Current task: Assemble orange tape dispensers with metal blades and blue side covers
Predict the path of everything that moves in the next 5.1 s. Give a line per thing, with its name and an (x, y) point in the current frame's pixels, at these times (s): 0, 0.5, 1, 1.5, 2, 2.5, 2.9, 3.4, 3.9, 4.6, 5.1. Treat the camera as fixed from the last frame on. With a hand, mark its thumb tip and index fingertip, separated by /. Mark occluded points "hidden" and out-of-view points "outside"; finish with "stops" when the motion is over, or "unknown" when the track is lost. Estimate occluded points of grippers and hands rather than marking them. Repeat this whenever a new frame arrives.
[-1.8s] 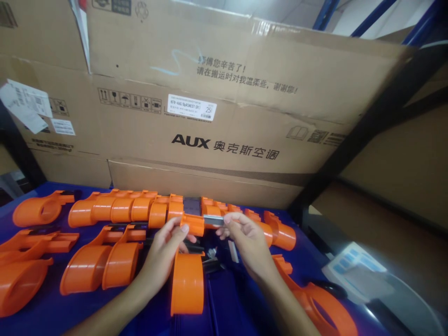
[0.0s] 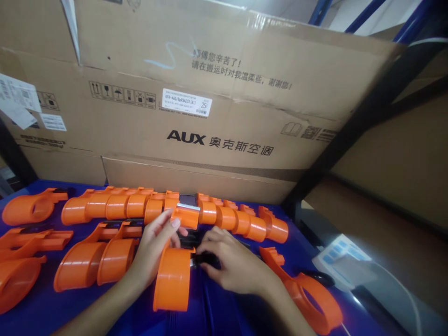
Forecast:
orange tape dispenser: (174, 269) (181, 271) (195, 283) (179, 275) (185, 274) (187, 279) (188, 278) (188, 281) (188, 281) (186, 286) (179, 295)
serrated metal blade: (188, 206) (190, 209) (198, 219) (188, 209) (186, 209) (190, 216) (189, 217) (191, 220) (190, 220) (191, 220) hidden
black plastic blade guard: (206, 259) (214, 226) (202, 226) (188, 214) (185, 216) (190, 222) (189, 223) (191, 226) (190, 227) (189, 227) (196, 239)
small blue side cover: hidden hidden hidden hidden hidden (220, 225) (207, 228) (205, 236) (201, 236) (206, 233) (200, 254)
left hand: (180, 216)/(180, 220) (183, 220)/(183, 216) (198, 241)/(196, 223) (184, 223)/(187, 229) (188, 230)/(187, 225) (194, 229)/(192, 225) (194, 229)/(189, 225) (195, 231)/(192, 225) (194, 233)/(192, 229) (196, 235)/(195, 220) (201, 259)/(206, 229)
right hand: (206, 263)/(200, 260) (212, 229)/(211, 220) (212, 233)/(205, 222) (225, 219)/(221, 216) (208, 236)/(204, 235) (216, 219)/(216, 217) (210, 233)/(211, 229) (207, 240)/(213, 247) (204, 241)/(209, 248) (219, 233)/(215, 227) (206, 243)/(205, 232)

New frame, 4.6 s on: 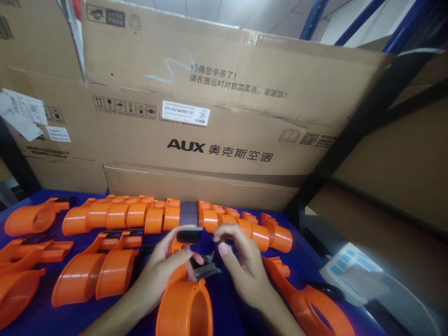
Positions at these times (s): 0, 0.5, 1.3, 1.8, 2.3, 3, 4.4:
orange tape dispenser: (186, 301) (178, 311) (164, 291) (163, 297) (175, 305) (183, 295) (181, 270)
serrated metal blade: (190, 229) hidden hidden hidden hidden hidden (164, 256)
black plastic blade guard: (189, 236) (195, 249) hidden hidden hidden hidden (172, 282)
small blue side cover: (206, 243) (200, 266) (170, 226) (169, 229) (182, 244) (179, 237) hidden
large blue plastic cover: hidden hidden (203, 299) (203, 294) (215, 265) (221, 256) (208, 261)
left hand: (195, 245)/(195, 229) (201, 270)/(206, 238) (172, 222)/(192, 224) (169, 225)/(190, 220) (186, 241)/(198, 237) (183, 237)/(192, 227) (180, 285)/(170, 230)
right hand: (219, 243)/(215, 237) (206, 253)/(204, 242) (200, 267)/(214, 277) (209, 259)/(215, 270) (221, 227)/(230, 245) (225, 227)/(218, 231) (196, 289)/(201, 235)

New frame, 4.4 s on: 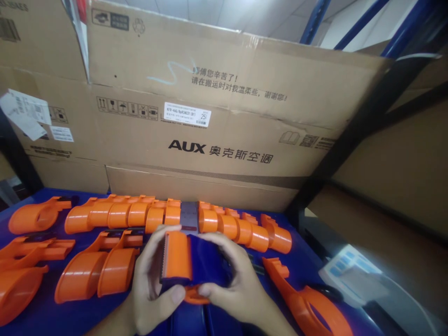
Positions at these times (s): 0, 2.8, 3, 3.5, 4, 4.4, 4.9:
orange tape dispenser: (182, 269) hidden (46, 271) (48, 277) stops
orange tape dispenser: (18, 288) hidden hidden outside (102, 254) (192, 250) (186, 284)
large blue plastic cover: (209, 261) (148, 296) (148, 296) (148, 296) hidden hidden hidden

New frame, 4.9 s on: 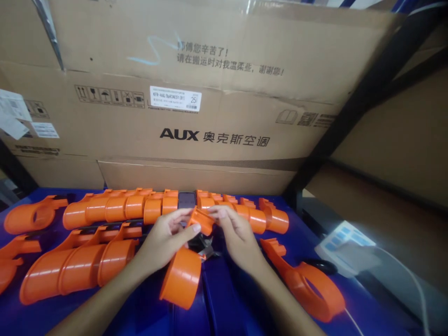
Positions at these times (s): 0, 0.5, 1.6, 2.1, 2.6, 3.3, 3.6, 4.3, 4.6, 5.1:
serrated metal blade: hidden hidden (203, 252) (213, 216) (211, 212) (212, 211) (212, 211) (213, 210) (210, 211) (196, 205)
left hand: (199, 224)/(200, 211) (187, 221)/(188, 211) (188, 220)/(186, 209) (188, 220)/(185, 210) (187, 218)/(184, 210) (187, 219)/(185, 211) (188, 220)/(188, 212) (188, 220)/(186, 210) (191, 222)/(190, 212) (184, 216)/(185, 217)
right hand: (217, 211)/(208, 213) (205, 242)/(205, 246) (206, 248)/(209, 248) (218, 212)/(217, 215) (220, 212)/(216, 210) (216, 213)/(215, 208) (215, 212)/(214, 207) (216, 211)/(216, 206) (212, 213)/(212, 209) (210, 220)/(205, 204)

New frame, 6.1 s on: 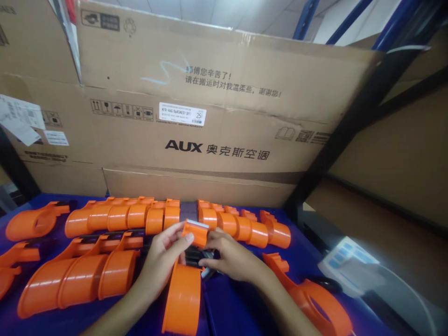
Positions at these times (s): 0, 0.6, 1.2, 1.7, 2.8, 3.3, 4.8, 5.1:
orange tape dispenser: (183, 287) (192, 282) (196, 286) (191, 287) (189, 285) (191, 282) (188, 289) (188, 289)
serrated metal blade: (197, 224) (192, 220) (197, 224) (193, 222) (191, 220) (189, 220) (192, 224) (192, 224)
black plastic blade guard: (209, 254) (219, 226) (201, 230) (192, 227) (191, 227) (189, 226) (192, 230) (192, 230)
small blue side cover: hidden hidden hidden hidden (220, 243) (206, 227) (206, 240) (206, 239)
right hand: (201, 262)/(201, 256) (228, 226)/(228, 229) (212, 235)/(208, 227) (213, 236)/(205, 223) (215, 243)/(214, 241) (210, 235)/(211, 230) (208, 244)/(213, 251) (207, 245)/(214, 252)

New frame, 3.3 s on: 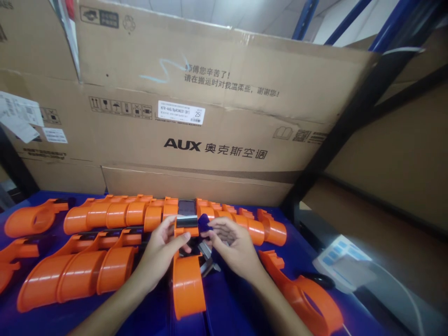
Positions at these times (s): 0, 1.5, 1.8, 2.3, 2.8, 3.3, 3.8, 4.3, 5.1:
orange tape dispenser: (188, 277) (185, 283) (185, 283) (187, 285) (187, 294) (182, 303) (174, 293) (176, 287) (177, 292)
serrated metal blade: (187, 217) (190, 221) (190, 221) (190, 222) (197, 226) hidden hidden hidden hidden
black plastic blade guard: (187, 223) (190, 227) (190, 227) (190, 229) (195, 233) hidden hidden hidden hidden
small blue side cover: (204, 224) (203, 237) (203, 236) (202, 237) (208, 239) (200, 247) (189, 235) (188, 232) (185, 233)
large blue plastic cover: hidden hidden hidden hidden hidden hidden (214, 300) (213, 284) (205, 248)
left hand: (191, 230)/(188, 219) (192, 234)/(189, 223) (191, 233)/(188, 221) (193, 234)/(191, 224) (197, 240)/(189, 212) (201, 251)/(203, 223) (191, 235)/(195, 218) (189, 232)/(191, 214) (183, 230)/(190, 214)
right hand: (207, 232)/(209, 227) (205, 241)/(210, 247) (204, 241)/(210, 248) (203, 242)/(208, 249) (215, 234)/(210, 212) (204, 246)/(206, 232) (217, 268)/(216, 254) (220, 264)/(211, 263) (212, 231)/(205, 211)

